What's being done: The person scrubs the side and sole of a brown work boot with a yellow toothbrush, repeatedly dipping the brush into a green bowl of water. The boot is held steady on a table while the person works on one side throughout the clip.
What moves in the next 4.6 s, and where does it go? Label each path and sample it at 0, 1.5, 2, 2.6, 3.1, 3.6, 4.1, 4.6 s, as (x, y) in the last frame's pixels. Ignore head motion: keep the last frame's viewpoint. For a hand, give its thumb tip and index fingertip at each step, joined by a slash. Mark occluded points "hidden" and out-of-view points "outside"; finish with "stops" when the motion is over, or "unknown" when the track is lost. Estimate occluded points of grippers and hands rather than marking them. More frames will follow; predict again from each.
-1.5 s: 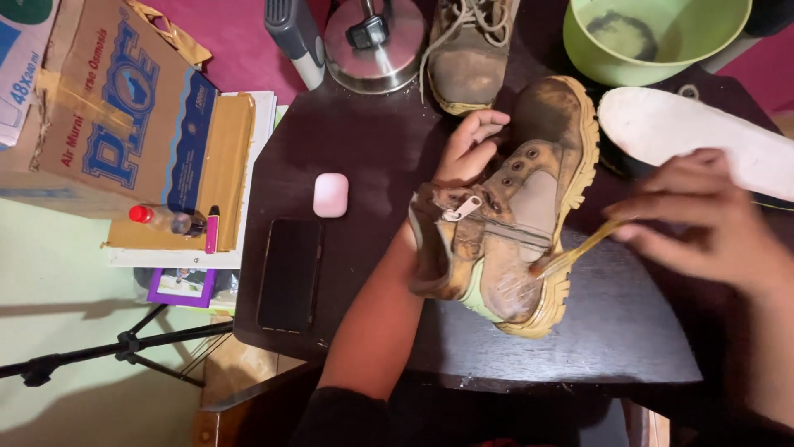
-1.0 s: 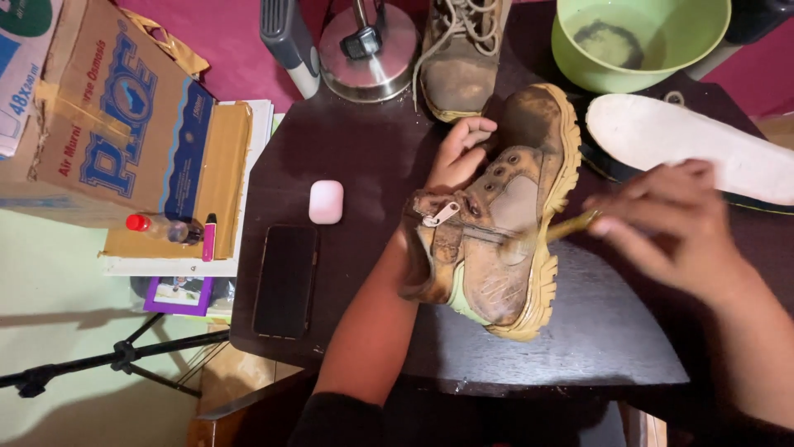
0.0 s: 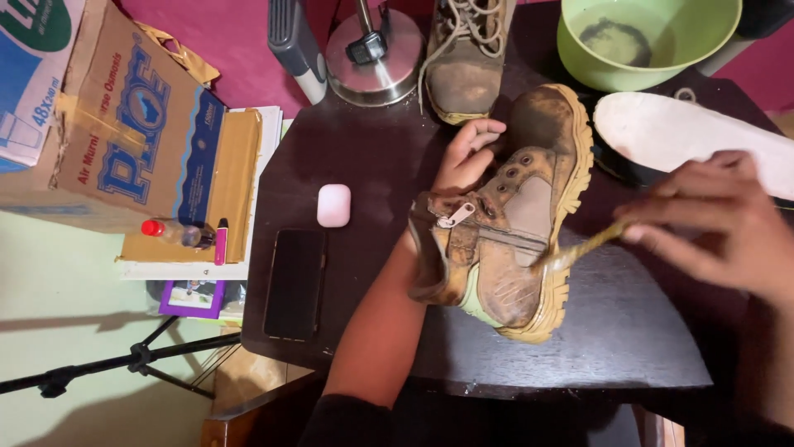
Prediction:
yellow toothbrush: (600, 237) (705, 281) (668, 247) (627, 230) (568, 221) (551, 254) (569, 234) (582, 210)
brown work boot with side zipper: (511, 217) (512, 213) (510, 217) (508, 221) (523, 219) stops
left hand: (489, 151)/(502, 129) (486, 151)/(494, 124) (481, 159)/(490, 128) (477, 166)/(488, 138) (498, 145)/(504, 126) stops
right hand: (633, 239)/(622, 228) (720, 203)/(740, 248) (708, 244)/(671, 224) (652, 223)/(637, 224) (581, 186)/(609, 216) (578, 240)/(603, 236) (573, 243)/(619, 234) (588, 209)/(615, 217)

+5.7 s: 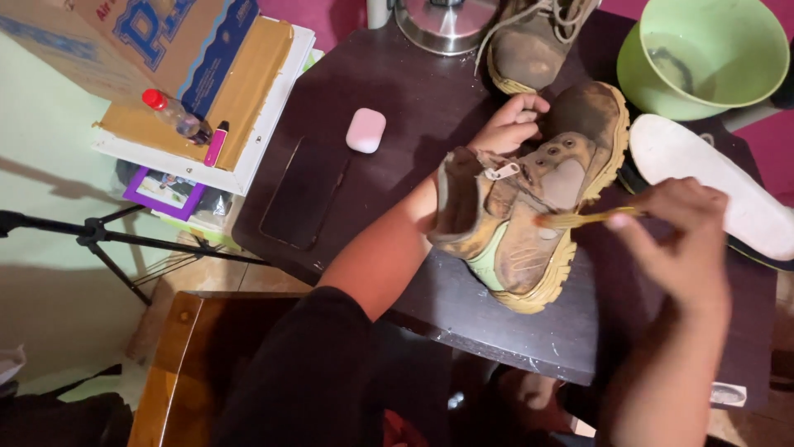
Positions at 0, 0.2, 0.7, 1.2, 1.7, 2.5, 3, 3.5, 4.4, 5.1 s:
yellow toothbrush: (602, 217) (595, 196) (606, 207) (533, 220) (518, 237) (520, 250) (513, 242) (557, 197) (743, 177) (760, 70)
left hand: (537, 129)/(548, 110) (535, 130)/(539, 108) (536, 126)/(540, 109) (538, 124)/(543, 108) (540, 124)/(546, 108) (540, 124)/(543, 111) (546, 130)/(550, 104) (551, 147)/(572, 92) (565, 131)/(574, 92) (560, 134)/(570, 96)
right hand: (609, 214)/(625, 223) (600, 201)/(612, 206) (609, 210)/(620, 214) (533, 226)/(560, 219) (527, 244)/(559, 241) (517, 255)/(560, 259) (479, 238)/(510, 194) (553, 173)/(547, 175) (684, 137)/(697, 149) (785, 73)/(772, 85)

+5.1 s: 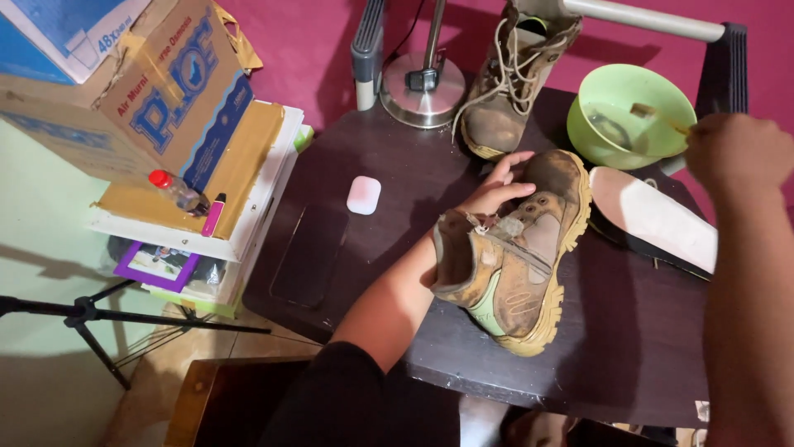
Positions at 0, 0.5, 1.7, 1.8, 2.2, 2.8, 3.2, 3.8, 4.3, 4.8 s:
yellow toothbrush: (680, 127) (679, 121) (543, 256) (532, 271) (529, 275) (528, 281) (531, 272) (532, 287) (533, 284) (530, 251)
right hand: (699, 129)/(692, 137) (702, 133)/(692, 128) (571, 268)/(563, 263) (561, 284)/(556, 283) (556, 286)/(547, 284) (553, 288)/(541, 286) (554, 277)/(548, 275) (558, 291)/(547, 287) (560, 291)/(555, 289) (550, 264)/(547, 255)

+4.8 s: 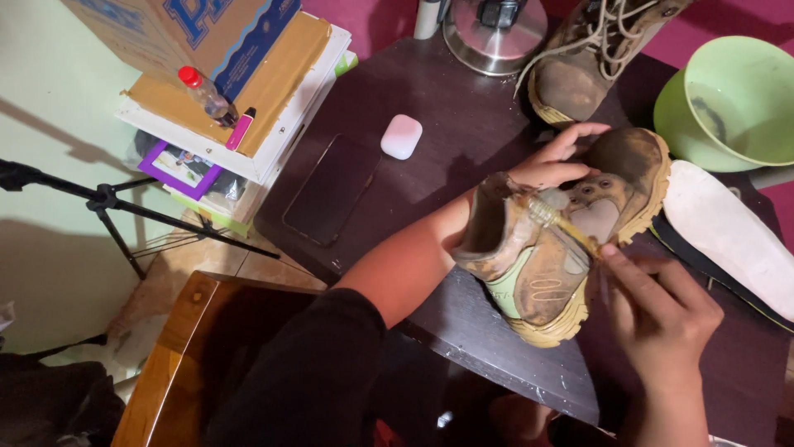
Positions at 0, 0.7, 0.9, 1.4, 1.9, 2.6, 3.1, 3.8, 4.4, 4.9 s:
yellow toothbrush: (588, 243) (588, 261) (591, 273) (611, 260) (614, 259) (625, 262) (621, 256) (626, 246) (610, 247) (581, 254)
right hand: (607, 263)/(609, 252) (621, 279)/(611, 268) (626, 286)/(615, 281) (648, 273)/(636, 266) (638, 265)/(635, 269) (666, 279)/(653, 276) (647, 256)/(636, 258) (651, 252)/(643, 250) (623, 251)/(625, 255) (622, 283)/(603, 254)

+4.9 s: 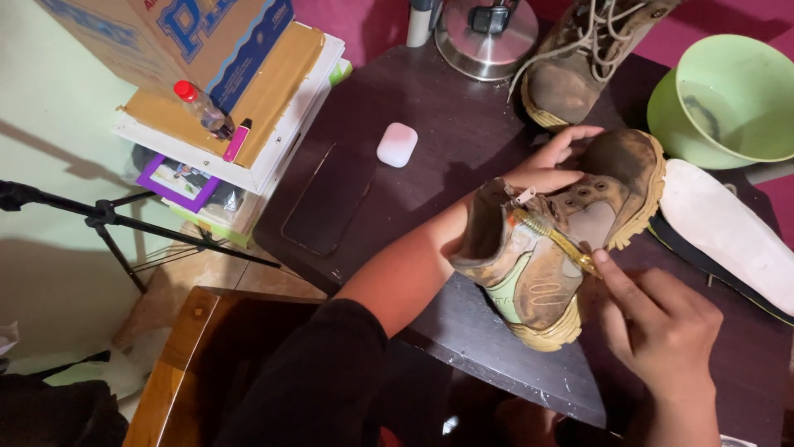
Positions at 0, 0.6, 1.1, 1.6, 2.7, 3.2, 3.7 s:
yellow toothbrush: (578, 256) (555, 243) (627, 270) (646, 267) (525, 304) (526, 311) (656, 247)
right hand: (620, 283)/(600, 255) (583, 274)/(573, 259) (671, 299)/(653, 277) (697, 292)/(671, 274) (524, 254)/(540, 229) (546, 275)/(535, 237) (678, 259)/(662, 246)

